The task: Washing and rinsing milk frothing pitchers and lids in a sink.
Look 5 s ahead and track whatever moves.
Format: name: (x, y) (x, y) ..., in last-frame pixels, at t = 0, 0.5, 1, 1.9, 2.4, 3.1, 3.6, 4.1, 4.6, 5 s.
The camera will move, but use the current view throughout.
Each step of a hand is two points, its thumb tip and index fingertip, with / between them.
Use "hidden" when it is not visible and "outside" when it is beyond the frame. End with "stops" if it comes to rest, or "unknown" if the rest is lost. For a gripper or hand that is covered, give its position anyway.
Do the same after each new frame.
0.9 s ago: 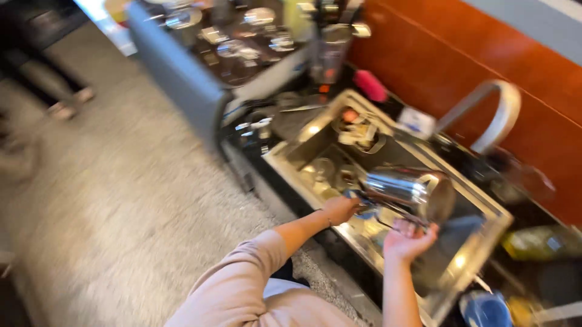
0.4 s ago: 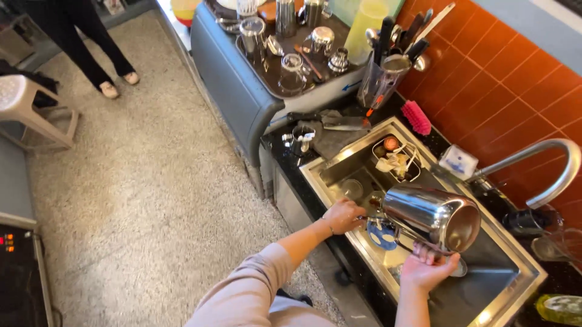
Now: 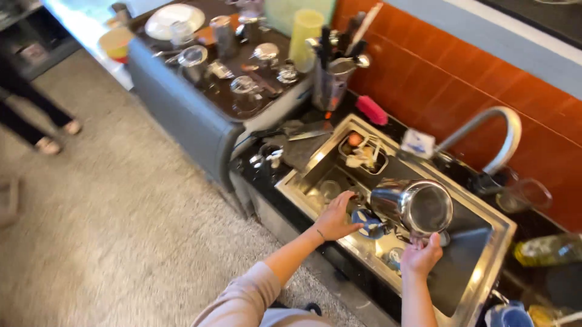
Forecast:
steel pitcher with hinged lid: (411, 206) (497, 227) outside outside outside hidden hidden hidden hidden hidden
small steel cup: hidden (367, 191) (367, 191) (367, 191) (367, 191) (367, 191) (367, 191) (349, 183) (362, 193) (378, 204)
left hand: (360, 227)/(351, 194) (470, 256)/(473, 186) outside outside outside (450, 211)/(454, 197) (346, 226)/(347, 220) (330, 201)/(332, 202) (342, 198)/(338, 192) (373, 221)/(372, 208)
right hand: (438, 233)/(427, 235) (522, 276)/(505, 281) outside outside outside (550, 276)/(564, 272) (415, 252)/(408, 252) (346, 198)/(349, 190) (371, 207)/(367, 208) (395, 210)/(383, 207)

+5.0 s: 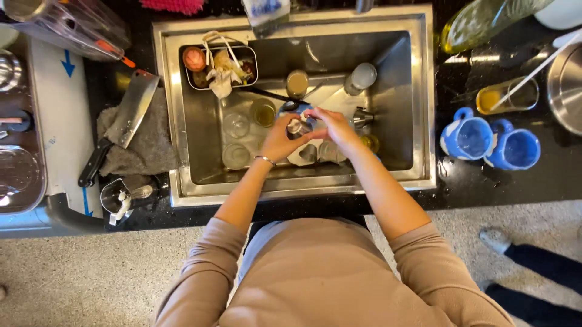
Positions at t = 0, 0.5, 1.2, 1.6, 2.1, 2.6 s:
small steel cup: (298, 127) (282, 116) (319, 65) (243, 150) (221, 152) (256, 132)
blue scrub sponge: (266, 9) (266, 9) (266, 9) (261, 32) (247, 14) (268, 121)
faucet handle: hidden outside (289, 21) stops
left hand: (308, 135)/(298, 119) (263, 110)/(287, 109) (307, 56)/(308, 62) (255, 149)/(244, 134) (220, 139)/(221, 136) (250, 116)/(255, 113)
right hand: (319, 106)/(308, 108) outside (324, 69)/(317, 75) (257, 38)/(260, 28) (239, 17)/(251, 15) (274, 118)/(277, 109)

